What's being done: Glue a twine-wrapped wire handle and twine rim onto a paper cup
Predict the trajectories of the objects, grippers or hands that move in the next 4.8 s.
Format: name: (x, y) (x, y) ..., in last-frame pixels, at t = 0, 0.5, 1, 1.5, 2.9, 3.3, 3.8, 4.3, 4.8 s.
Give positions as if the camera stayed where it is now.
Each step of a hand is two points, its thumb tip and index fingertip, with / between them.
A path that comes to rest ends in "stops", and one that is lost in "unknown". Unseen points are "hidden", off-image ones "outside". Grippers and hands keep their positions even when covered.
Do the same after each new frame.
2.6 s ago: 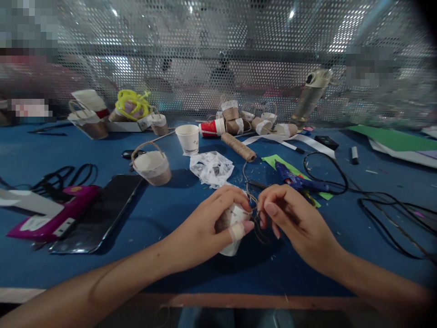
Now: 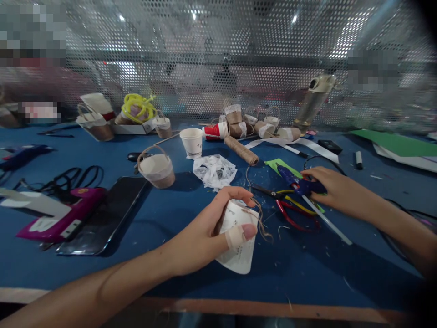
white printed paper cup: (238, 237) (239, 233) (233, 212) (236, 210) stops
blue hot glue gun: (302, 184) (340, 164) (331, 228) (336, 240) (342, 246) (344, 246) (344, 246) (347, 250) (348, 249)
left hand: (258, 226)/(252, 202) (260, 226)/(249, 196) (258, 225)/(241, 187) (258, 228)/(244, 184) (253, 224)/(241, 186) (252, 222)/(243, 185) (249, 220)/(239, 183) (250, 221)/(241, 182) (249, 221)/(237, 184)
right hand: (307, 192)/(298, 178) (317, 168)/(325, 167) (299, 223)/(311, 227) (300, 224)/(318, 231) (304, 217)/(326, 235) (309, 216)/(327, 235) (311, 217)/(329, 236) (312, 216)/(328, 238) (315, 216)/(331, 237)

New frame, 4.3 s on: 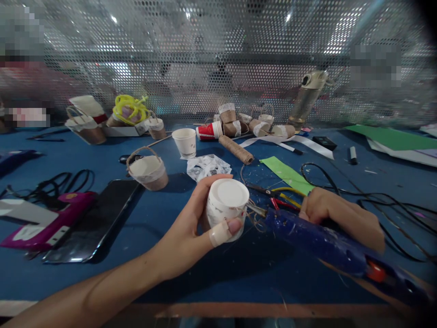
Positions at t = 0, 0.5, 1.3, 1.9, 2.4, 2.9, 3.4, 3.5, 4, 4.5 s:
white printed paper cup: (227, 209) (227, 208) (228, 207) (229, 212) (230, 215) (227, 207) (232, 218) (233, 219) (235, 224) (236, 226)
blue hot glue gun: (335, 248) (336, 247) (335, 247) (305, 177) (300, 182) stops
jute twine strand: (254, 217) (255, 218) (254, 218) (252, 226) (253, 223) (250, 210) (257, 213) stops
left hand: (240, 222)/(231, 182) (238, 222)/(228, 184) (239, 220)/(233, 178) (240, 231)/(236, 183) (245, 223)/(237, 184) (245, 219)/(231, 178) (247, 226)/(241, 196) (248, 227)/(241, 198) (249, 232)/(242, 200) (249, 237)/(244, 201)
right hand: (303, 214)/(319, 236) (306, 213)/(323, 235) (306, 215)/(321, 235) (306, 184)/(303, 177) (284, 190)/(272, 189) (252, 223)/(255, 226) (263, 215)/(262, 223) stops

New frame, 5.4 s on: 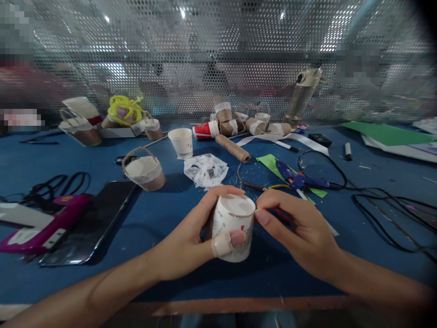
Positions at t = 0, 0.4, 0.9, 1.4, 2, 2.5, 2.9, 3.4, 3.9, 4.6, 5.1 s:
white printed paper cup: (234, 227) (231, 228) (230, 227) (227, 219) (226, 217) (222, 208) (223, 209) (224, 207) (223, 207) (223, 206) (225, 210)
blue hot glue gun: (296, 179) (296, 179) (296, 179) (296, 179) (313, 157) (318, 217) (320, 226) (319, 231) (321, 229) (316, 221) (297, 175)
jute twine strand: (255, 211) (255, 210) (254, 210) (250, 217) (250, 212) (245, 205) (246, 207) stops
left hand: (245, 237)/(244, 198) (242, 224)/(242, 193) (245, 223)/(242, 193) (242, 225)/(238, 192) (234, 214)/(239, 193) (233, 203)/(231, 185) (235, 207)/(228, 184) (237, 212)/(226, 184) (234, 208)/(228, 183) (231, 208)/(228, 181) (238, 209)/(236, 188)
right hand: (256, 213)/(257, 224) (257, 211)/(256, 222) (256, 211)/(256, 223) (309, 183)/(295, 170) (304, 167)/(308, 158) (288, 213)/(300, 216) (285, 212)/(304, 221) (287, 213)/(306, 225) (290, 209)/(311, 225) (288, 206)/(306, 213) (305, 185)/(296, 173)

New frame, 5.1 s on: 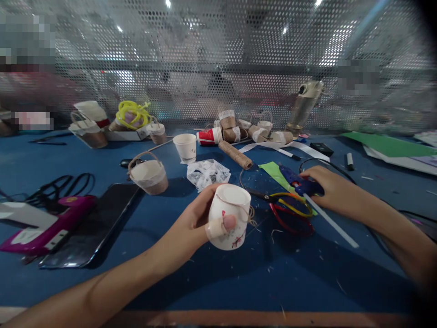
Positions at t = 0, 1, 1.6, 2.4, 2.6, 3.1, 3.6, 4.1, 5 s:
white printed paper cup: (229, 217) (230, 214) (233, 218) (235, 221) (235, 221) (235, 225) (230, 220) (229, 222) (228, 215)
blue hot glue gun: (300, 183) (301, 188) (301, 188) (301, 188) (301, 188) (301, 188) (301, 188) (299, 187) (330, 215)
left hand: (242, 216)/(240, 195) (242, 222)/(235, 193) (243, 226)/(240, 196) (244, 228)/(243, 200) (244, 230)/(242, 201) (249, 236)/(248, 203) (240, 220)/(239, 196) (234, 212)/(247, 202) (236, 208)/(241, 194)
right hand: (308, 194)/(298, 182) (257, 217)/(259, 219) (261, 213)/(262, 219) (260, 214)/(261, 219) (260, 214)/(263, 219) (256, 217)/(264, 226) (296, 188)/(282, 187) (313, 194)/(297, 184) (295, 211)/(308, 218)

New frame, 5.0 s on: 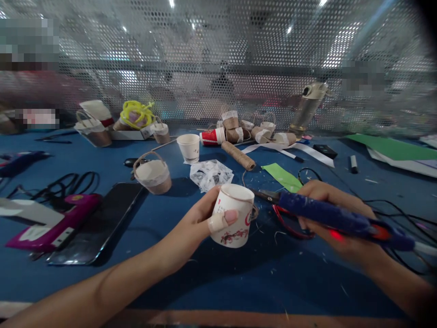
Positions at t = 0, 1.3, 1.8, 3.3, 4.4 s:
blue hot glue gun: (336, 218) (336, 242) (336, 239) (306, 188) (306, 188)
jute twine strand: (255, 212) (257, 215) (257, 215) (259, 220) (259, 212)
left hand: (241, 210)/(245, 196) (250, 218)/(239, 192) (249, 218)/(240, 191) (250, 222)/(248, 200) (245, 222)/(240, 193)
right hand: (300, 213)/(312, 221) (299, 222)/(320, 234) (303, 222)/(322, 233) (309, 182)/(298, 174) (267, 214)/(265, 214)

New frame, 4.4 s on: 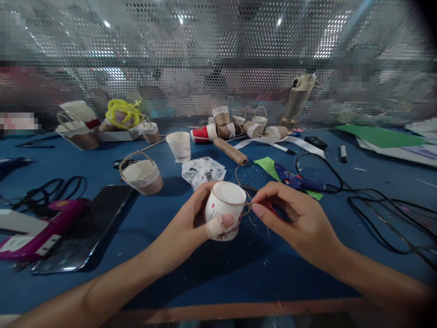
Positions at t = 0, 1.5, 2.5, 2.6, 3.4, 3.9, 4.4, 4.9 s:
white printed paper cup: (225, 210) (229, 218) (228, 225) (228, 226) (228, 222) (234, 240) (219, 225) (233, 247)
jute twine strand: (249, 207) (253, 210) (249, 207) (249, 207) (254, 212) (240, 184) (256, 224) (263, 247)
left hand: (234, 218)/(230, 189) (240, 225)/(238, 198) (235, 218)/(245, 204) (234, 218)/(244, 204) (245, 233)/(240, 202) (244, 291)/(255, 219) (226, 262)/(237, 196) (229, 283)/(252, 196)
right hand: (256, 208)/(254, 208) (253, 206)/(256, 211) (250, 210)/(249, 207) (251, 210)/(248, 208) (261, 200)/(251, 192) (248, 221)/(233, 217) (279, 227)/(256, 223) (248, 230)/(234, 223)

